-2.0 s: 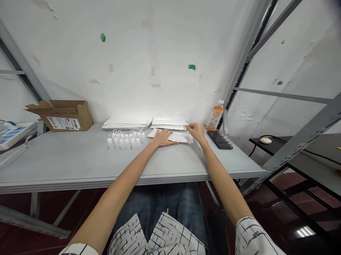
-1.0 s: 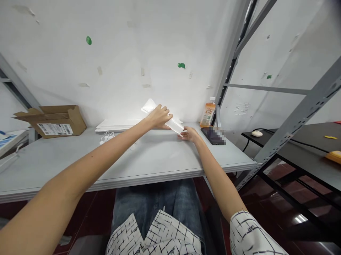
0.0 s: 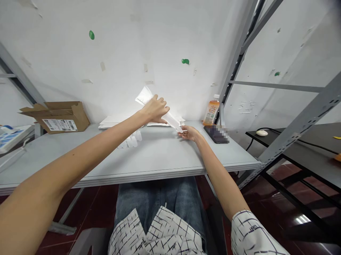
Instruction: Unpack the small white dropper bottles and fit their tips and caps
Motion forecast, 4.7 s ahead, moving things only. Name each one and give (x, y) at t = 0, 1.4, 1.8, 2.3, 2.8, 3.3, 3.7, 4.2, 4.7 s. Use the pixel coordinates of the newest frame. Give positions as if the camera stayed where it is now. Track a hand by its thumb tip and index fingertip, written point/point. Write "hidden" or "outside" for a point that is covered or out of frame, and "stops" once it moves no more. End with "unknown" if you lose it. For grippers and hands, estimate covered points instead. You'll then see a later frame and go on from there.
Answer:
white padded envelope: (159, 110) (122, 118) stops
small white dropper bottle: hidden (173, 135) (166, 135) (164, 135) stops
small white dropper bottle: hidden (178, 133) (171, 135) (174, 136) (169, 136) stops
left hand: (169, 123)/(165, 113) (142, 112)/(140, 107) (170, 137)/(170, 134) (169, 139)/(165, 139) (169, 141)/(165, 142) (170, 142)/(168, 143) (170, 143)/(169, 138) (170, 145)/(169, 140) (170, 146)/(167, 142)
right hand: (181, 127)/(180, 129) (179, 129)/(179, 128) (169, 128)/(171, 129) (174, 127)/(173, 126) (167, 133)/(165, 132) (167, 136)/(167, 130) (168, 141)/(170, 137) (167, 142)/(168, 139) (165, 140)/(166, 138)

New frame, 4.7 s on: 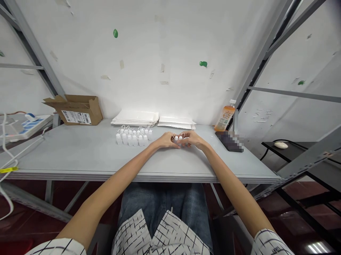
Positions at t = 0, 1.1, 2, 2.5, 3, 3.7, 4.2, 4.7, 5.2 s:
small white dropper bottle: (176, 140) (172, 138) (152, 139) hidden hidden hidden hidden hidden hidden
small white dropper bottle: (180, 140) (175, 137) (154, 139) hidden hidden hidden hidden hidden hidden
left hand: (181, 148)/(178, 144) (169, 117)/(167, 114) (143, 104)/(143, 111) (162, 118)/(160, 123) (168, 124)/(165, 129) (175, 133)/(172, 137) (172, 130)/(170, 136) (172, 130)/(171, 134) (174, 127)/(172, 131)
right hand: (177, 143)/(178, 140) (169, 140)/(175, 139) (149, 142)/(154, 140) (151, 143)/(155, 142) unknown

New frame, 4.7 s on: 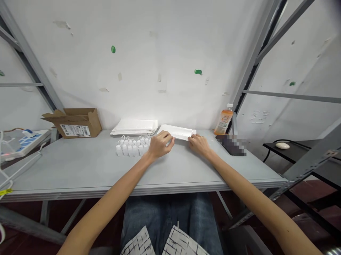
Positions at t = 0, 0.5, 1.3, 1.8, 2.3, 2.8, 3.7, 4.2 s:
white padded envelope: (177, 132) (183, 125) (177, 127) (179, 127) (178, 127) (168, 127) (156, 117) (140, 124)
left hand: (173, 138)/(172, 142) (174, 135)/(173, 138) (181, 134)/(185, 126) (173, 128)/(180, 125) (172, 130)/(180, 127) (164, 129)/(170, 126) (155, 122)/(157, 116) (142, 126)/(138, 114)
right hand: (192, 141)/(190, 141) (197, 134)/(193, 133) (192, 133)/(187, 130) (202, 126)/(196, 131) (193, 136)/(192, 138) (193, 137)/(194, 139) (191, 140)/(191, 142) (192, 140)/(189, 136)

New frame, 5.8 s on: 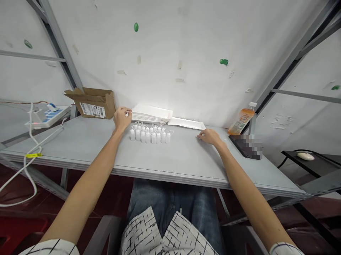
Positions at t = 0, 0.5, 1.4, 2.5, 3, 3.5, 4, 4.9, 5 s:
small white dropper bottle: (201, 135) (202, 138) (178, 134) (180, 134) (181, 132) (179, 131) (176, 131) (174, 133) (174, 133)
left hand: (129, 112)/(132, 112) (131, 115)/(133, 115) (132, 115)/(134, 116) (133, 116)/(134, 117) (133, 117)/(134, 117) (136, 122)/(137, 122) stops
right hand: (200, 136)/(200, 137) (204, 140)/(200, 141) (174, 128)/(175, 130) (176, 135)/(176, 128) (179, 136)/(177, 127) (178, 137)/(174, 127) (173, 136)/(173, 122) (193, 133)/(193, 127) (197, 131)/(197, 125)

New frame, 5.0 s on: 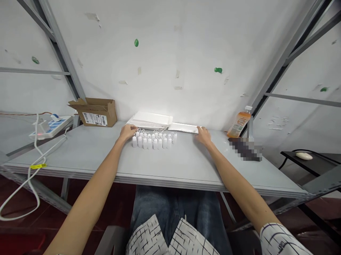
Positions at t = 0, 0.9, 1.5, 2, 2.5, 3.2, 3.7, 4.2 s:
white padded envelope: (185, 128) (187, 130) (188, 115) (185, 120) (189, 114) (190, 109) (187, 112) (155, 109)
left hand: (137, 130)/(138, 130) (137, 129)/(138, 130) (151, 106)/(150, 105) (186, 130)/(192, 120) (189, 124)/(194, 120) (194, 121)/(197, 117) (191, 122)/(194, 120) (161, 114)/(164, 111)
right hand: (197, 135)/(196, 129) (194, 136)/(193, 133) (199, 129)/(196, 124) (195, 128)/(190, 121) (206, 128)/(200, 129) (204, 130)/(202, 131) (201, 130)/(198, 133) (196, 134)/(196, 139)

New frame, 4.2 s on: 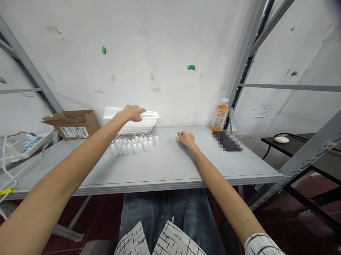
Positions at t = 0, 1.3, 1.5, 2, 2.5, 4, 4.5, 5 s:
white padded envelope: (131, 114) (135, 124) stops
small white dropper bottle: (178, 139) (174, 141) (174, 142) (168, 146) (169, 137) (162, 137) stops
left hand: (140, 118)/(144, 115) (135, 124)/(139, 119) (145, 116)/(149, 112) (161, 135)/(165, 133) (163, 141)/(168, 137) (118, 125)/(121, 129) stops
right hand: (179, 133)/(180, 138) (173, 137)/(175, 139) (172, 139)/(175, 138) (166, 144)/(169, 139) (163, 142)/(167, 137) (161, 141)/(161, 135) (168, 139)/(168, 132) (165, 141)/(167, 128)

